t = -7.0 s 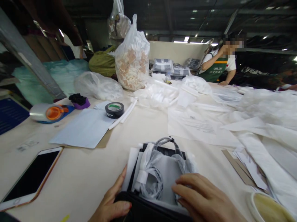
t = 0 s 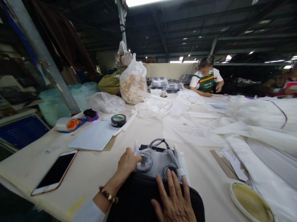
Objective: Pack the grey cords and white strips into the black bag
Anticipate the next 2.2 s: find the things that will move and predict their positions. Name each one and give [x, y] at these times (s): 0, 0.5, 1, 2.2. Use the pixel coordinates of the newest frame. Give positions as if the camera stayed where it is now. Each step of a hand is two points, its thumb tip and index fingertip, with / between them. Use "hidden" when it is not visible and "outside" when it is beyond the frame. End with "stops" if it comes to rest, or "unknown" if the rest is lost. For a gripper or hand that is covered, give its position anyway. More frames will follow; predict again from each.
left hand: [138, 157]/[132, 153] [170, 166]/[165, 165] [172, 161]/[171, 162] [163, 148]/[165, 149]
right hand: [158, 197]/[157, 177] [153, 197]/[158, 177] [153, 198]/[158, 177] [162, 190]/[160, 180]

